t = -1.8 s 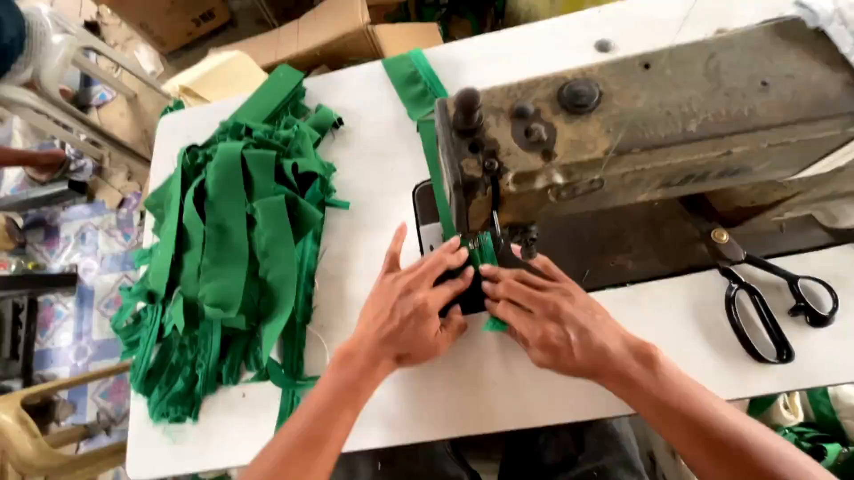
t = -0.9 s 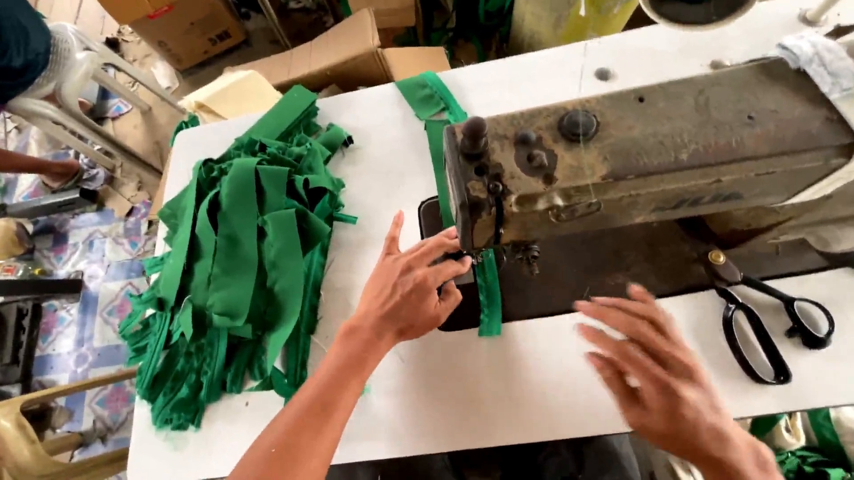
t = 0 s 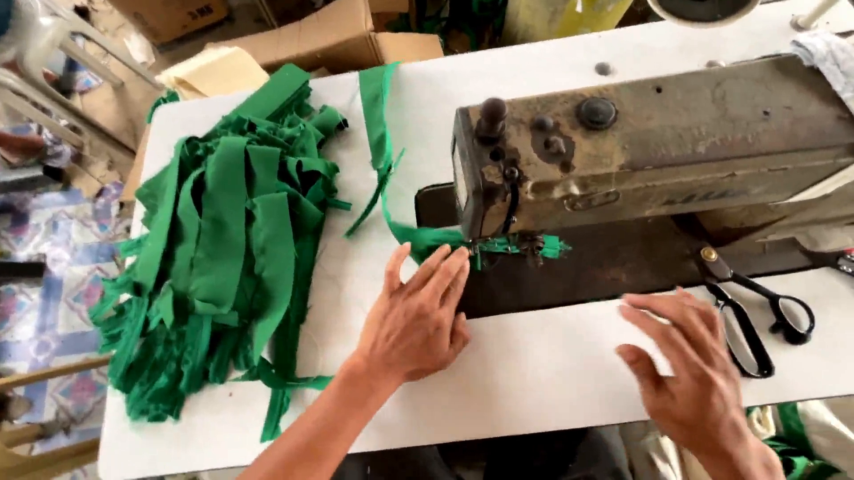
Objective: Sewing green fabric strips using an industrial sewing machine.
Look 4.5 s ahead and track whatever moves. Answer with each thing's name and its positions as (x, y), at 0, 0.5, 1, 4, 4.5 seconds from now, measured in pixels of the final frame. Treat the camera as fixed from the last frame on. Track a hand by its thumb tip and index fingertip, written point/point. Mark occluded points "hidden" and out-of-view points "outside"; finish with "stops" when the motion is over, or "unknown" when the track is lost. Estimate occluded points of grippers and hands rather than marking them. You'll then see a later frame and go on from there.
right hand: (621, 349)/(622, 311) (773, 272)/(853, 222) (761, 284)/(831, 231) unknown

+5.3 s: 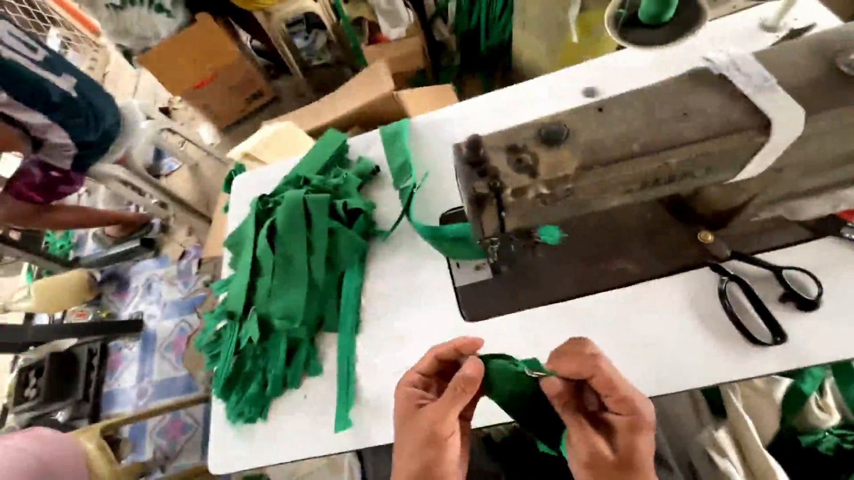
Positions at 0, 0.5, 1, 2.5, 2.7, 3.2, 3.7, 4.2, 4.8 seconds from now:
green fabric strip with zipper: (527, 400) (535, 404) (539, 433) (399, 342) (398, 331) (398, 329) (388, 294) stops
left hand: (478, 359)/(482, 344) (511, 365)/(513, 363) (505, 380)/(506, 388) (492, 287)/(487, 296) (491, 274)/(486, 280) (485, 308)/(493, 285) (484, 301)/(490, 269) (485, 302)/(490, 269) (488, 296)/(489, 259)
right hand: (548, 377)/(551, 380) (549, 375)/(537, 367) (525, 386)/(523, 381) (509, 309)/(524, 312) (510, 314)/(511, 291) (502, 337)/(503, 287) (492, 324)/(496, 278) (739, 253)/(796, 200) (749, 262)/(804, 207)

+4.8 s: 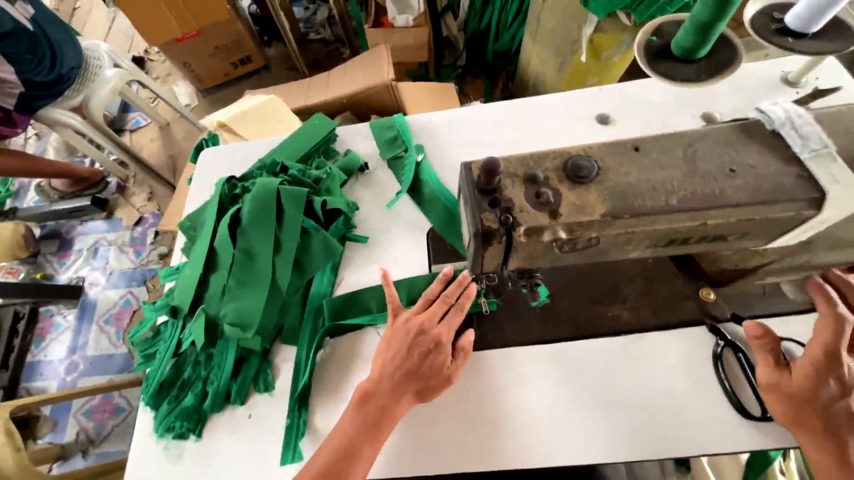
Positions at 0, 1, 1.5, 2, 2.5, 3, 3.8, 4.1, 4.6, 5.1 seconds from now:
green fabric strip with zipper: (435, 203) (435, 203) (435, 203) (435, 203) (435, 203) (435, 203) (391, 224) (385, 227) (422, 202) (422, 202)
green fabric strip with zipper: (358, 308) (365, 318) (363, 315) (394, 299) (464, 346) (474, 369) (476, 367) (478, 367) stops
left hand: (470, 328)/(476, 286) (479, 329)/(475, 282) (472, 324)/(478, 283) (382, 321)/(382, 320) (479, 398)/(474, 409) (447, 288)/(463, 274) (473, 300)/(465, 273) (472, 297)/(465, 273) (465, 305)/(467, 289) (448, 289)/(464, 279)
right hand: (751, 329)/(818, 279) (765, 328)/(838, 283) unknown

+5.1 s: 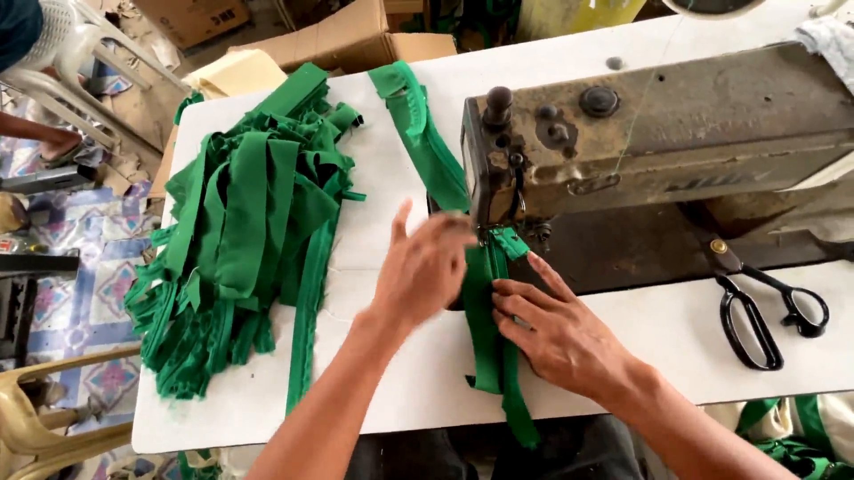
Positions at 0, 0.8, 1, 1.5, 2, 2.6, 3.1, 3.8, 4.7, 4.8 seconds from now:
green fabric strip with zipper: (430, 157) (387, 181) (376, 184) (365, 168) (376, 173) stops
green fabric strip with zipper: (488, 320) (491, 308) (491, 307) (489, 294) (485, 294) (493, 285) (494, 288) (496, 284) (492, 284) (490, 280)
left hand: (456, 247)/(473, 237) (472, 259)/(471, 245) (482, 273)/(469, 252) (475, 253)/(461, 231) (482, 319)/(498, 316) (492, 335)/(485, 341) (486, 309)/(482, 291) (485, 335)/(500, 308) (496, 331)/(482, 274) (495, 323)/(480, 265)
right hand: (513, 322)/(499, 322) (521, 328)/(507, 323) (521, 331)/(505, 321) (514, 302)/(501, 299) (505, 340)/(505, 334) (525, 345)/(517, 342) (515, 370)/(505, 362) (522, 383)/(509, 373) (524, 391)/(510, 382) (526, 376)/(511, 373)

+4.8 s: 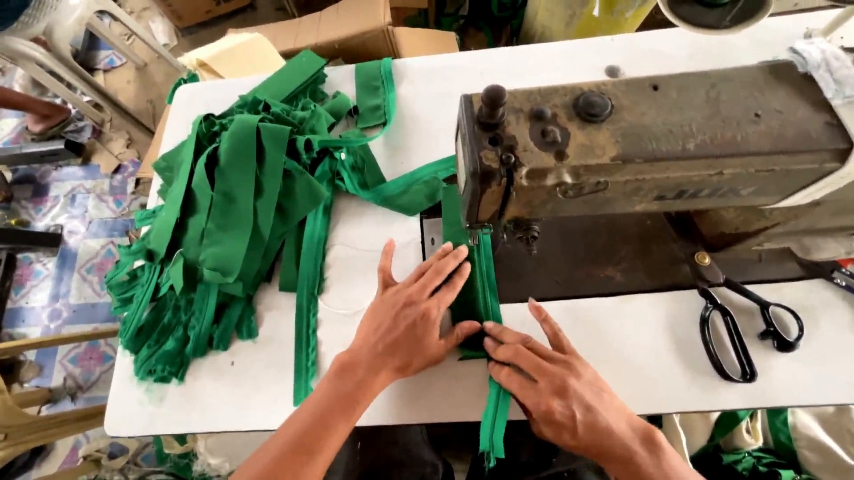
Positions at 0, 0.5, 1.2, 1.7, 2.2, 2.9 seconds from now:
green fabric strip with zipper: (476, 280) (472, 253) (464, 233) (461, 217) (454, 195) (453, 175)
left hand: (479, 324)/(467, 265) (477, 294)/(463, 233) (461, 296)/(461, 296) (459, 328)/(457, 309) (449, 304)/(452, 282) (444, 270)/(458, 253)
right hand: (507, 377)/(492, 374) (505, 340)/(488, 337) (493, 322)/(487, 317) (497, 333)/(489, 323) (483, 303)/(491, 301) (486, 302)/(490, 296)

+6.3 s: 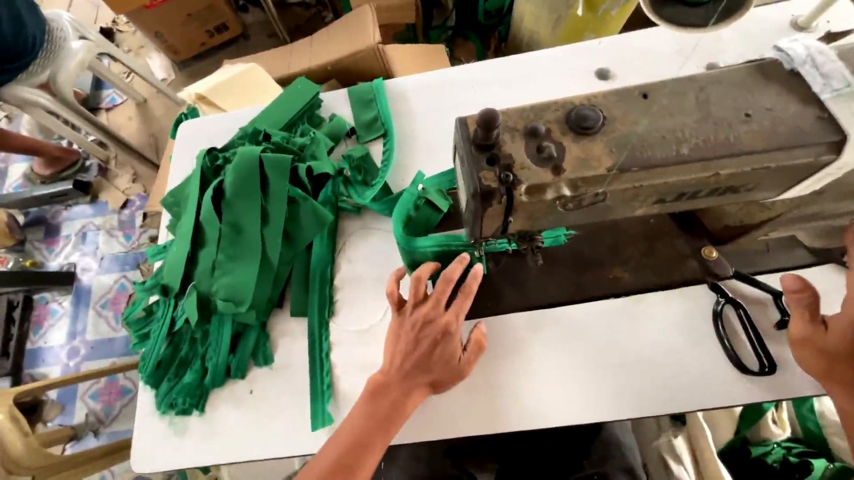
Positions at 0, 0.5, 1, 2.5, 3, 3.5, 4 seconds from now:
green fabric strip with zipper: (414, 240) (415, 244) (413, 243) (420, 221) stops
plain green fabric strip: (237, 227) (237, 227) (237, 227) (237, 227) (224, 208) (201, 206) (378, 382)
left hand: (481, 325)/(474, 271) (482, 327)/(481, 276) (478, 322)/(477, 273) (339, 233)/(321, 205) (244, 228)/(211, 206) (232, 226)/(203, 201) (393, 385)/(388, 354)

